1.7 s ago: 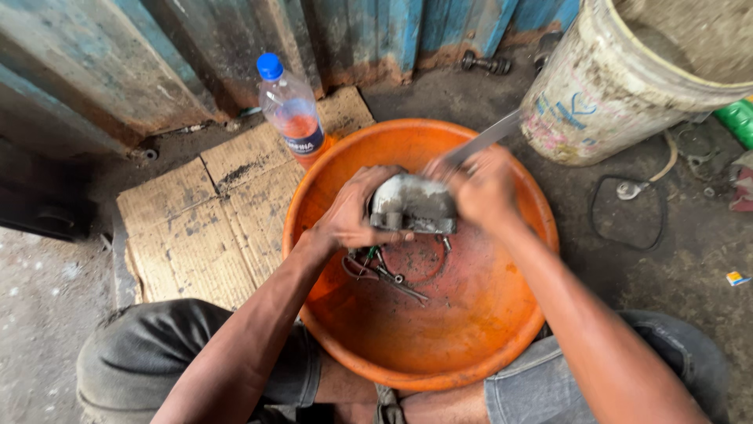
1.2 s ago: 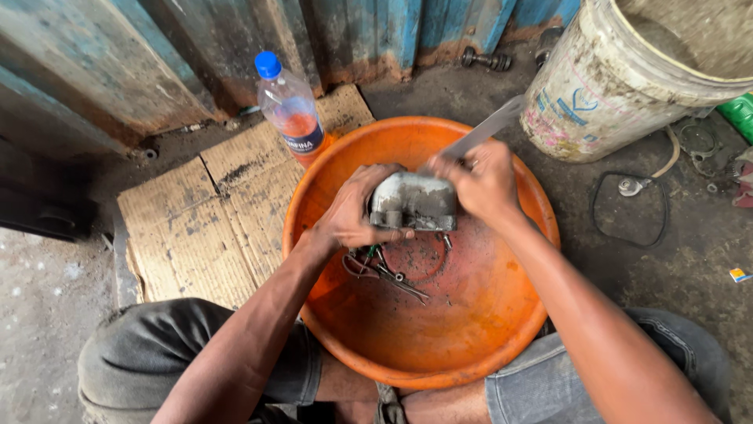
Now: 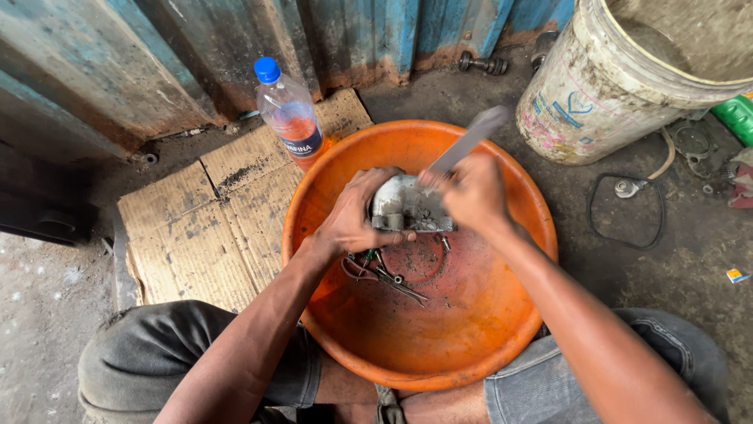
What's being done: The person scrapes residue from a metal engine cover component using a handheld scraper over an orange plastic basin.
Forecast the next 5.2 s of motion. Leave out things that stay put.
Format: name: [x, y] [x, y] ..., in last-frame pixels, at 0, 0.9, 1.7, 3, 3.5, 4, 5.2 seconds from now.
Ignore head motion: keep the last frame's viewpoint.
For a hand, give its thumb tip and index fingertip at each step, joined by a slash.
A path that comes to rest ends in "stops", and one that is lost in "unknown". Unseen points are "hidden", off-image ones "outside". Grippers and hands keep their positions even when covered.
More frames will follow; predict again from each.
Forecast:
grey metal engine cover: [412, 205] [416, 206] [413, 205] [410, 208] [407, 208] [408, 206] [421, 226]
flat serrated metal scraper blade: [462, 146] [475, 137] [462, 155] [466, 167] [445, 174] [449, 169] [429, 166]
left hand: [408, 241]/[400, 173] [411, 243]/[404, 174] [409, 242]/[401, 173] [403, 244]/[409, 167] [395, 241]/[410, 176] [396, 241]/[408, 175] [416, 254]/[427, 191]
right hand: [421, 179]/[426, 184] [434, 168]/[437, 170] [427, 192]/[434, 192] [441, 188]/[440, 186] [423, 199]/[426, 202] [429, 195]/[429, 196] [410, 197]/[413, 199]

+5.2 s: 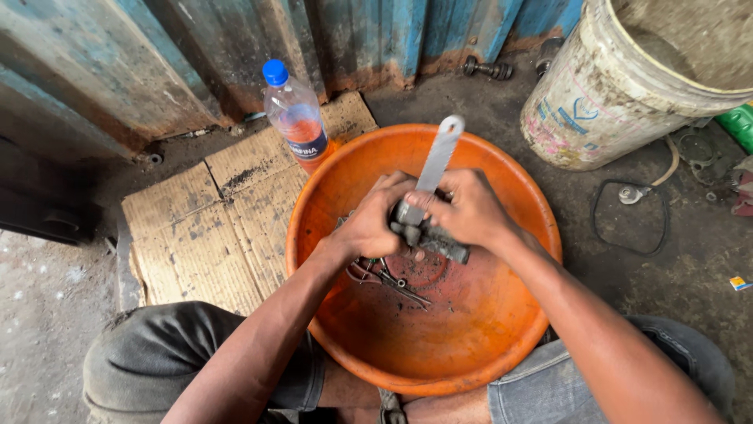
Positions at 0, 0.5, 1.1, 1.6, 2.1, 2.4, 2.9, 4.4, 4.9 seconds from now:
grey metal engine cover: [424, 230] [423, 229] [424, 230] [429, 227] [422, 222] [415, 215] [412, 212] [402, 209] [403, 208]
flat serrated metal scraper blade: [432, 170] [429, 162] [426, 161] [448, 143] [459, 152] [439, 166] [437, 169] [433, 154] [436, 148]
left hand: [418, 258]/[429, 195] [420, 257]/[429, 196] [421, 257]/[431, 199] [424, 259]/[431, 190] [415, 253]/[424, 185] [408, 250]/[421, 180] [402, 244]/[413, 176] [393, 237]/[400, 172] [395, 237]/[401, 171]
right hand: [413, 200]/[416, 202] [409, 192]/[419, 197] [409, 196]/[415, 198] [417, 174]/[413, 178] [422, 179]/[422, 189] [412, 194]/[418, 204] [416, 199]/[418, 205] [404, 183]/[414, 194] [405, 179]/[411, 190]

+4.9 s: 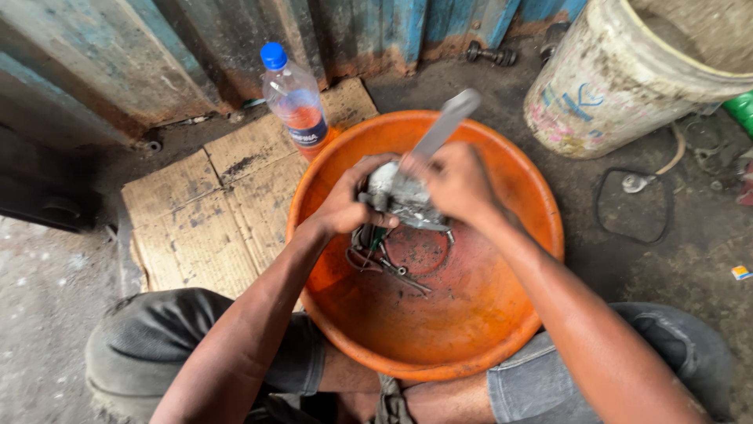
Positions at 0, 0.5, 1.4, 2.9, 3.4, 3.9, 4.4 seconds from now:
grey metal engine cover: [404, 197] [402, 200] [412, 193] [414, 209] [411, 198] stops
flat serrated metal scraper blade: [437, 135] [431, 140] [464, 141] [410, 162] [448, 156] [445, 155] [480, 135]
left hand: [395, 226]/[401, 159] [395, 228]/[404, 161] [405, 228]/[393, 156] [420, 239]/[419, 185] [415, 238]/[414, 167] [415, 241]/[414, 171] [407, 238]/[410, 171]
right hand: [405, 167]/[411, 179] [404, 171]/[408, 180] [437, 175]/[440, 173] [409, 202]/[412, 195] [430, 193]/[435, 195] [425, 193]/[428, 186] [452, 166]/[448, 167]

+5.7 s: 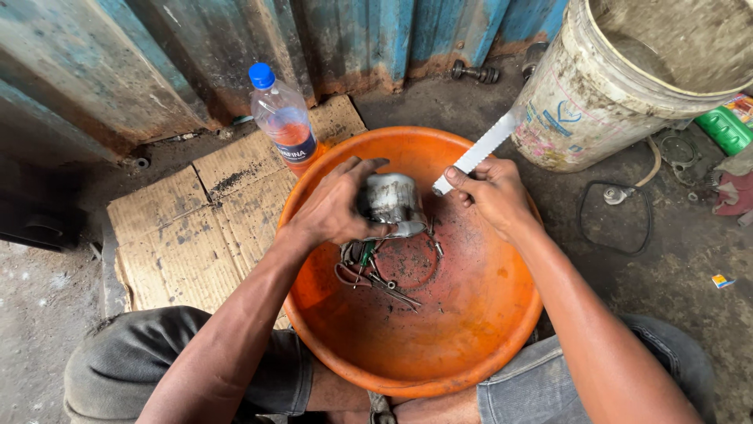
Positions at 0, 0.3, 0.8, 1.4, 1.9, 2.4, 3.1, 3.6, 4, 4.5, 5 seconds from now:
grey metal engine cover: [391, 205] [374, 196] [372, 198] [373, 201] [381, 206] [383, 214] [380, 212] [378, 206] stops
flat serrated metal scraper blade: [476, 154] [455, 201] [475, 177] [497, 170] [457, 165] [443, 159] [454, 163] [456, 183] [447, 193] [446, 194] [442, 188]
left hand: [386, 233]/[382, 160] [373, 209]/[360, 154] [372, 214]/[357, 156] [371, 223]/[362, 162] [364, 236]/[369, 167] [374, 244]/[382, 186] [370, 241]/[377, 182] [370, 234]/[369, 175] stops
right hand: [449, 174]/[451, 180] [426, 197]/[426, 184] [457, 171]/[445, 183] [472, 170]/[470, 180] [435, 172]/[434, 181] [416, 182]/[415, 186] [429, 178]/[424, 185] [434, 190]/[428, 203] [427, 195]/[423, 207] [428, 197]/[423, 207] [422, 195]/[420, 204]

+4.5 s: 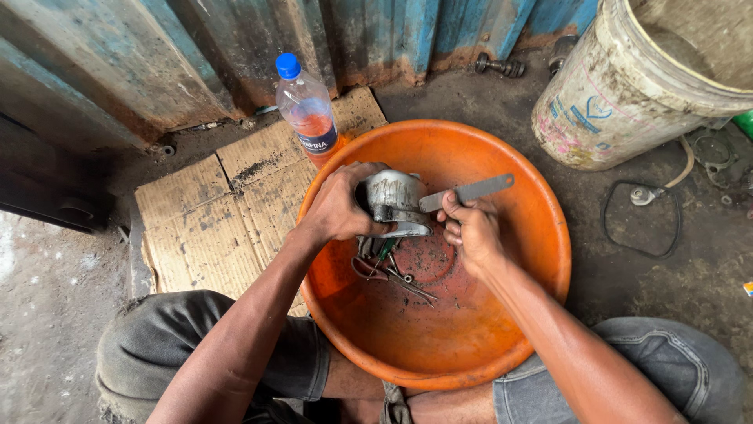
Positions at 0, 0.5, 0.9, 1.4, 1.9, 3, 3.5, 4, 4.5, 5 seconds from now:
grey metal engine cover: [395, 204] [395, 201] [395, 203] [396, 203] [393, 206] [389, 206] [388, 202] [387, 198] [434, 213] [439, 213]
flat serrated metal scraper blade: [466, 192] [462, 186] [458, 187] [463, 182] [467, 167] [464, 165] [458, 177] [473, 174] [487, 155] [494, 158]
left hand: [389, 231]/[388, 172] [387, 229]/[385, 171] [387, 231]/[388, 175] [384, 231]/[390, 176] [377, 235]/[389, 177] [373, 232]/[387, 175] [371, 229]/[385, 173] [370, 222]/[374, 163] [414, 234]/[431, 182] [427, 240]/[437, 183]
right hand: [447, 195]/[442, 205] [441, 193]/[439, 201] [435, 194]/[434, 205] [440, 195]/[442, 204] [435, 189]/[438, 192] [435, 187]/[434, 191] [431, 203]/[431, 206] [447, 195]/[445, 201] [455, 185]/[454, 185] [461, 187]/[461, 185]

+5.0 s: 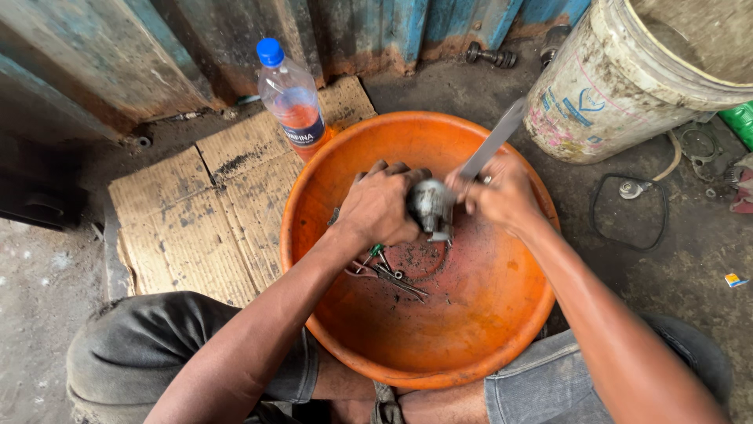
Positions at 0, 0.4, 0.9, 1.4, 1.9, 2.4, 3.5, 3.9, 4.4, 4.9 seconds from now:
flat serrated metal scraper blade: [484, 151] [485, 148] [503, 135] [460, 128] [482, 139] [450, 155] [500, 121] [502, 123] [504, 119] [491, 134]
left hand: [416, 236]/[426, 177] [425, 230]/[424, 172] [431, 232]/[427, 173] [433, 235]/[429, 178] [433, 231]/[427, 172] [431, 228]/[429, 168] [437, 231]/[426, 172] [436, 224]/[430, 172] [434, 226]/[425, 172] [429, 222]/[419, 166]
right hand: [450, 181]/[450, 178] [446, 180]/[449, 179] [463, 158]/[464, 161] [436, 166]/[439, 166] [450, 175]/[448, 177] [426, 198]/[430, 196] [446, 186]/[453, 181] [464, 166]/[466, 166] [467, 159]/[470, 161] [454, 179]/[462, 179]

